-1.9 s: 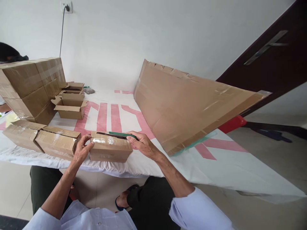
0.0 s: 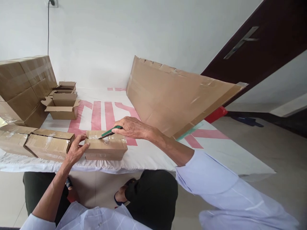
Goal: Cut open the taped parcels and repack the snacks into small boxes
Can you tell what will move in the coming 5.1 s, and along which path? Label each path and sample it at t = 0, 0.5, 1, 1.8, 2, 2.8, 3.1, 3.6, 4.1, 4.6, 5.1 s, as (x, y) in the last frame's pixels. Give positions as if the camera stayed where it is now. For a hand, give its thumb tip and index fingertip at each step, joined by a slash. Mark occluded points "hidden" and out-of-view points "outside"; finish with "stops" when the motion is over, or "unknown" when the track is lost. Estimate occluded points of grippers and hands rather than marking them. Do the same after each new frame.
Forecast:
green utility knife: hidden hidden hidden hidden (160, 136) (142, 142) (149, 140) stops
left hand: (89, 143)/(88, 138) (98, 150)/(95, 129) (99, 149)/(97, 132) (99, 149)/(98, 133) (99, 150)/(98, 133) (94, 131)/(94, 131) (97, 137)/(95, 133) (91, 124)/(90, 126) (96, 134)/(92, 131) (86, 134)/(90, 127) (87, 135)/(88, 139)
right hand: (114, 130)/(118, 136) (117, 130)/(122, 136) (123, 129)/(126, 135) (127, 133)/(131, 139) unknown

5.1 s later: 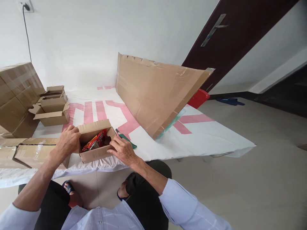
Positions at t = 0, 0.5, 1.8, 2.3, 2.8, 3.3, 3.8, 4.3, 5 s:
small cardboard box: (97, 143) (96, 143) (93, 147) (93, 147) (93, 147) (93, 147) (95, 144) (98, 135) (43, 121)
red snack bag: (95, 141) (99, 137) (87, 120) (85, 112) (85, 113) (85, 114) (99, 103) (106, 101) (76, 126)
left hand: (79, 139)/(80, 143) (94, 143)/(93, 141) (80, 121)/(82, 120) (79, 114)/(78, 115) (80, 116)/(79, 115) (81, 115)/(79, 116) (94, 156)/(94, 148) (89, 147)/(95, 147) (36, 134)/(39, 136)
right hand: (107, 149)/(109, 147) (106, 150)/(108, 147) (90, 125)/(87, 119) (89, 117)/(86, 115) (88, 119)/(87, 116) (88, 122)/(86, 118) (99, 110)/(101, 108) (108, 110)/(110, 108) (77, 126)/(76, 125)

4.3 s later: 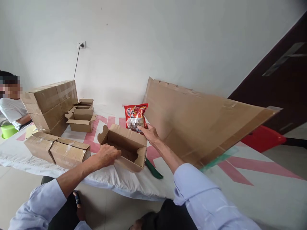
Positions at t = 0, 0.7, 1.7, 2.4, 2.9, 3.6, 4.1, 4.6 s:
small cardboard box: (124, 148) (80, 123) (76, 130) (76, 133) (76, 130) (81, 120) stops
red snack bag: (135, 117) (101, 133) (91, 131) (92, 133) (93, 128) (94, 120) stops
small cardboard box: (70, 154) (70, 154) (70, 154) (70, 154) (70, 154) (70, 154) (70, 154) (78, 153)
left hand: (111, 157)/(116, 159) (70, 132)/(72, 134) (72, 138)/(74, 139) (73, 142)/(76, 142) (74, 138)/(76, 136) (79, 128)/(78, 125) (74, 128)/(75, 120) (63, 161)/(77, 142)
right hand: (136, 126)/(138, 125) (102, 134)/(101, 133) (92, 132)/(91, 131) (92, 132)/(90, 132) (88, 139)/(89, 131) (149, 166)/(149, 159) (156, 176)/(156, 173) (155, 174)/(156, 172)

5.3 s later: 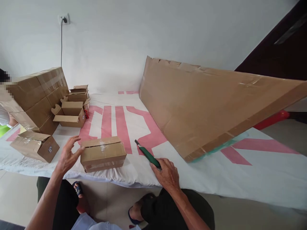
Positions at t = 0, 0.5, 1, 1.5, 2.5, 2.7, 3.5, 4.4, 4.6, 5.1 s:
green utility knife: (148, 155) (148, 156) (144, 144) (121, 145) (145, 154) (151, 163) stops
small cardboard box: (103, 154) (102, 154) (102, 156) (103, 156) (104, 153) (105, 154) (106, 154) (107, 158) (106, 161) (105, 160)
yellow snack box: hidden hidden hidden hidden (106, 150) (106, 150) (106, 150) (107, 149) (109, 145) (108, 133)
left hand: (85, 147)/(84, 140) (85, 148)/(87, 146) (88, 153)/(89, 145) (89, 153)/(91, 145) (90, 165)/(88, 136) (90, 165)/(89, 137) (92, 160)/(92, 139) (93, 169)/(91, 137) (93, 167)/(91, 137) (93, 142)/(94, 129)
right hand: (152, 163)/(153, 160) (152, 163)/(153, 160) (155, 149)/(152, 155) (136, 143)/(134, 145) (148, 160)/(146, 155) (132, 149)/(134, 141) (127, 145)/(124, 138) (118, 154)/(115, 149) (119, 147)/(116, 140) (118, 131)/(115, 124)

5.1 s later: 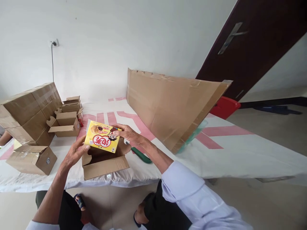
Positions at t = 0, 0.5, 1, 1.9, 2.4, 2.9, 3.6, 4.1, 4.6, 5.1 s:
small cardboard box: (104, 160) (104, 160) (104, 160) (104, 160) (104, 160) (104, 160) (104, 160) (104, 160) (104, 160) (119, 156)
yellow snack box: (102, 136) (98, 141) (92, 128) (93, 124) (93, 125) (93, 124) (93, 127) (93, 128) (96, 130) (67, 123)
left hand: (90, 146)/(90, 136) (88, 128)/(88, 124) (89, 140)/(88, 133) (89, 129)/(88, 131) (89, 129)/(88, 131) (90, 129)/(88, 130) (89, 133)/(87, 130) (90, 137)/(87, 130) (90, 133)/(85, 122) (64, 128)/(57, 120)
right hand: (112, 134)/(108, 129) (103, 133)/(101, 130) (101, 129)/(101, 126) (99, 130)/(104, 129) (99, 130)/(104, 129) (99, 129)/(103, 129) (100, 132)/(104, 130) (103, 134)/(104, 129) (105, 139)/(107, 132) (127, 145)/(124, 140)

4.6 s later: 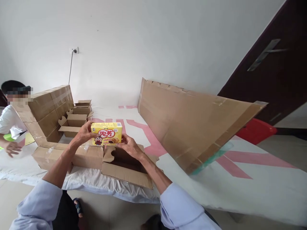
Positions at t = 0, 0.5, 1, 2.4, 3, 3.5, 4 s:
small cardboard box: (128, 166) (129, 165) (131, 168) (112, 143) (107, 143) (91, 142) (77, 134)
yellow snack box: (106, 134) (79, 123) (79, 135) (78, 145) (82, 145) (79, 135) (79, 116)
left hand: (100, 136)/(96, 125) (75, 127)/(70, 119) (74, 137)/(72, 131) (76, 143)/(82, 139) (76, 149)/(82, 142) (74, 134)/(74, 132) (77, 131)/(77, 128)
right hand: (114, 144)/(116, 137) (136, 154)/(133, 149) (142, 157)/(137, 154) (123, 135)/(123, 138) (116, 135)/(115, 138) (100, 134)/(100, 136) (88, 131)/(88, 130)

